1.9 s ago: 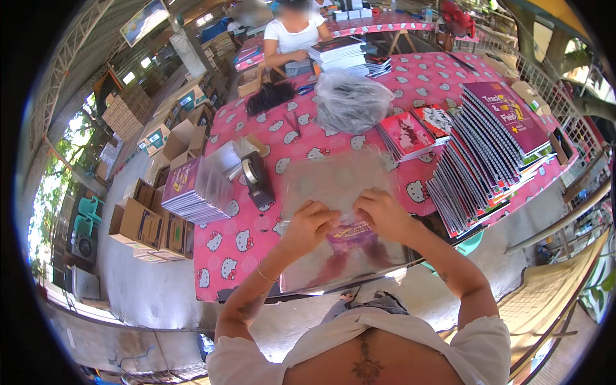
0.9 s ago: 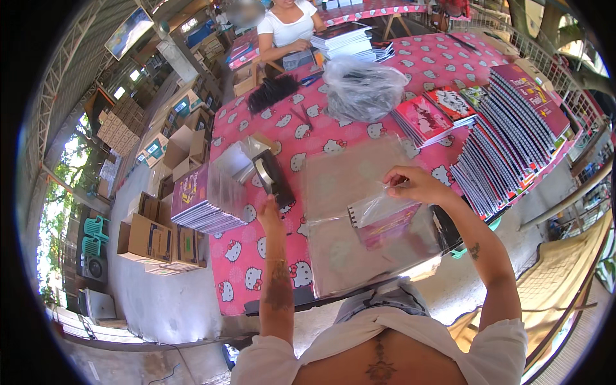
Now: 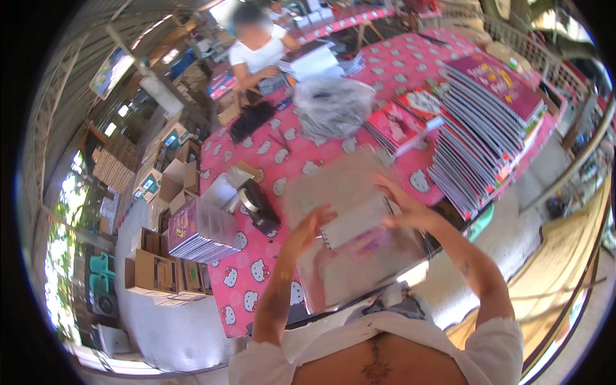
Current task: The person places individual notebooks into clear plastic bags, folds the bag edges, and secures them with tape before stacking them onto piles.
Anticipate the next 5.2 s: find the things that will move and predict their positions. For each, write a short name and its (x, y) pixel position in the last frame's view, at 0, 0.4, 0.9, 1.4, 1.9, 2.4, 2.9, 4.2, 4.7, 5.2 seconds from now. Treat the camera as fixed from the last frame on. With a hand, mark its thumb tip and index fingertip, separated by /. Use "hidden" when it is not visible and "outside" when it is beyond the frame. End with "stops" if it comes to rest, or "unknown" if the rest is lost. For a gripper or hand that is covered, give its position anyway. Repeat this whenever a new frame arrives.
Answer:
plastic-wrapped purple notebook bundle: (358, 227) (276, 226) (179, 223) stops
bundle of spiral notebooks with purple front and black back: (495, 85) (495, 85) (495, 85) (489, 88) (481, 88) (435, 96) (243, 284) (253, 292) (325, 242) (351, 223)
left hand: (334, 221)/(338, 203) (250, 248)/(236, 236) (169, 230)/(177, 250) (229, 185)/(212, 190) (478, 129)/(496, 97) (433, 164)/(460, 160) (250, 302)/(235, 293) (260, 304)/(232, 293) (300, 246)/(300, 242) (331, 223)/(318, 234)
right hand: (379, 221)/(375, 183) (349, 232)/(337, 182) (556, 131)/(552, 93) (518, 78)/(512, 85) (504, 71)/(496, 76) (491, 67)/(466, 63) (257, 290)/(242, 247) (263, 301)/(247, 270) (356, 247)/(352, 240) (385, 220)/(388, 221)

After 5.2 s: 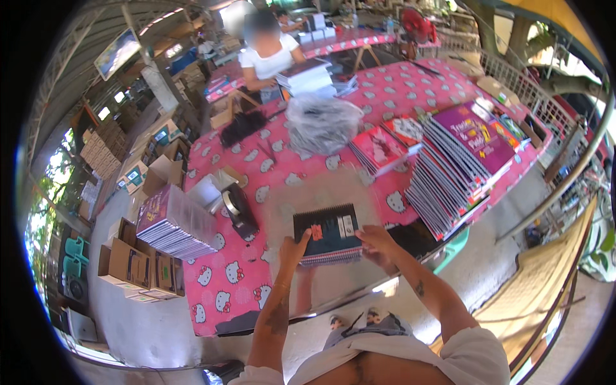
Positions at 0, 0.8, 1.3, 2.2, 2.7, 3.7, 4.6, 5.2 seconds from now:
clear plastic wrapping sheet: (327, 241) (329, 240) (328, 243) (327, 239) (334, 229) (326, 232) (325, 224) (326, 230)
left hand: (308, 233)/(295, 243) (308, 302)/(306, 299) (308, 302)/(304, 294) (267, 252)/(270, 251) (292, 244)/(294, 246) (317, 192)/(317, 186) (323, 202)/(320, 196) (326, 240)/(326, 234)
right hand: (360, 234)/(363, 235) (365, 282)/(364, 278) (371, 283)/(375, 279) (375, 256)/(378, 247) (368, 236)/(367, 238) (312, 273)/(315, 255) (319, 269)/(315, 254) (319, 262)/(319, 243)

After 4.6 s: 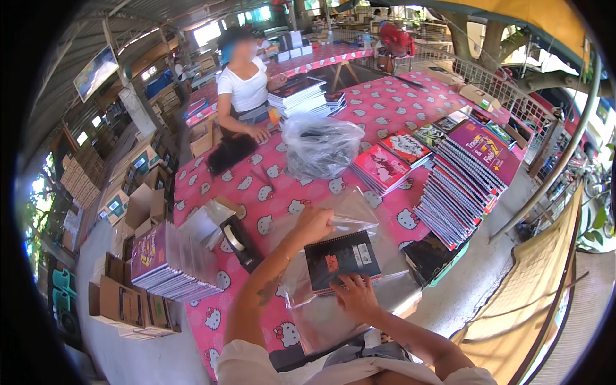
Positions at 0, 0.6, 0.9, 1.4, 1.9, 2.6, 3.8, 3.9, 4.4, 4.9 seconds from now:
left hand: (334, 230)/(329, 224) (342, 268)/(341, 262) (343, 267)/(342, 257) (339, 264)/(338, 251) (337, 259)/(337, 251) (338, 265)/(337, 257) (351, 269)/(348, 258) (346, 272)/(345, 261) (346, 278)/(347, 272) (244, 267)/(242, 265)
right hand: (340, 299)/(334, 284) (337, 291)/(334, 273) (382, 223)/(383, 215) (375, 239)/(371, 248) (370, 234)/(370, 248) (346, 298)/(345, 282) (357, 245)/(354, 230) (361, 259)/(360, 240) (352, 293)/(353, 268) (359, 291)/(357, 269)

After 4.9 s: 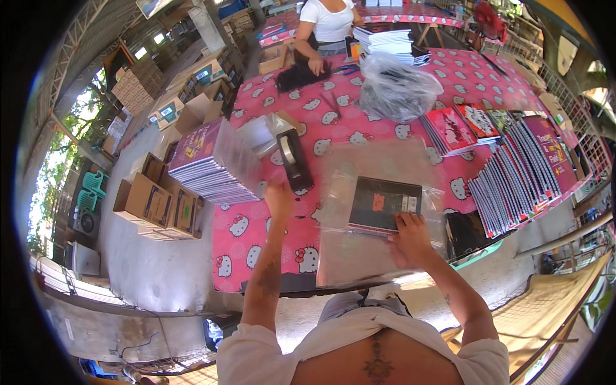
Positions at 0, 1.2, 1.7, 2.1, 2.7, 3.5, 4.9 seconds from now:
clear plastic wrapping sheet: (383, 205) (385, 206) (387, 200) (389, 195) (381, 194) (392, 189) (384, 196)
left hand: (291, 180)/(290, 178) (385, 213)/(370, 221) (378, 230)/(378, 213) (319, 192)/(316, 183) (294, 185)/(293, 185) (369, 168)/(373, 164) (364, 198)/(368, 182)
right hand: (394, 240)/(400, 217) (390, 236)/(396, 215) (402, 169)/(399, 175) (425, 174)/(419, 164) (368, 193)/(368, 172) (418, 199)/(424, 173) (388, 202)/(386, 183)

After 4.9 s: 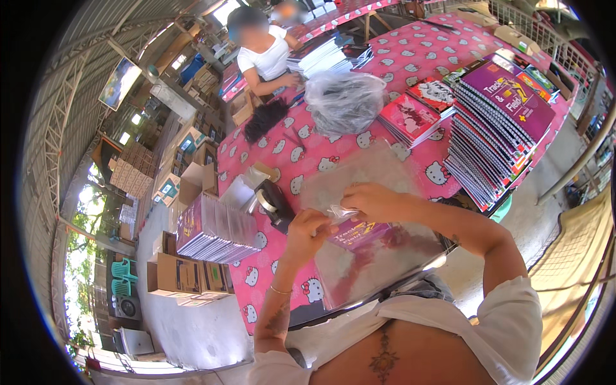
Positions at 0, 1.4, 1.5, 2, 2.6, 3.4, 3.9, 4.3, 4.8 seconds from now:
bundle of spiral notebooks with purple front and black back: (354, 227) (347, 228) (358, 220) (352, 225) (360, 220) (353, 218) (339, 232) (332, 237) (329, 237)
clear plastic wrapping sheet: (348, 218) (343, 219) (356, 212) (349, 217) (360, 218) (347, 202) (337, 220) (331, 227) (325, 224)
left hand: (331, 227)/(329, 211) (276, 230)/(274, 233) (298, 207)/(294, 206) (329, 202)/(331, 201) (363, 218)/(346, 196) (289, 207)/(291, 198) (283, 211)/(283, 210) (279, 229)/(278, 229) (282, 232)/(281, 228)
right hand: (355, 221)/(346, 206) (349, 201)/(346, 190) (356, 196)/(352, 183) (347, 200)/(342, 180) (350, 290)/(336, 279) (365, 180)/(360, 166) (319, 225)/(317, 213) (317, 218)/(320, 214) (302, 199)/(293, 191)

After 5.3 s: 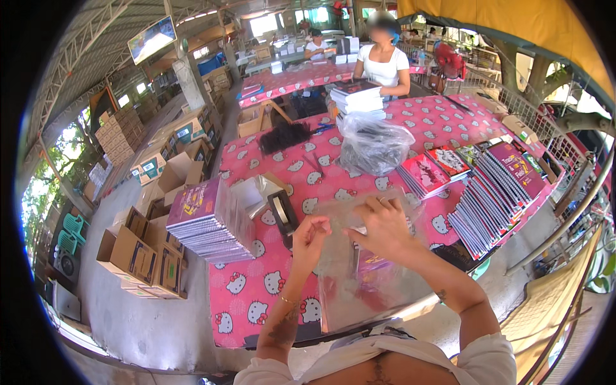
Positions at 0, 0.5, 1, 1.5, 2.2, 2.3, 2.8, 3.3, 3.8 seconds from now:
clear plastic wrapping sheet: (381, 243) (380, 242) (380, 230) (377, 228) (371, 239) (375, 238) (376, 227) (374, 238) (377, 240)
left hand: (326, 227)/(327, 222) (351, 227)/(354, 219) (381, 228)/(384, 221) (353, 222)/(356, 214) (378, 225)/(370, 191) (378, 218)/(369, 190) (361, 198)/(357, 193) (357, 242)/(357, 227) (367, 241)/(368, 230)
right hand: (352, 232)/(359, 219) (369, 242)/(365, 233) (400, 258)/(392, 237) (398, 259)/(383, 241) (394, 260)/(378, 246) (389, 239)/(380, 227) (372, 214)/(372, 208) (390, 239)/(373, 214) (385, 239)/(378, 229)

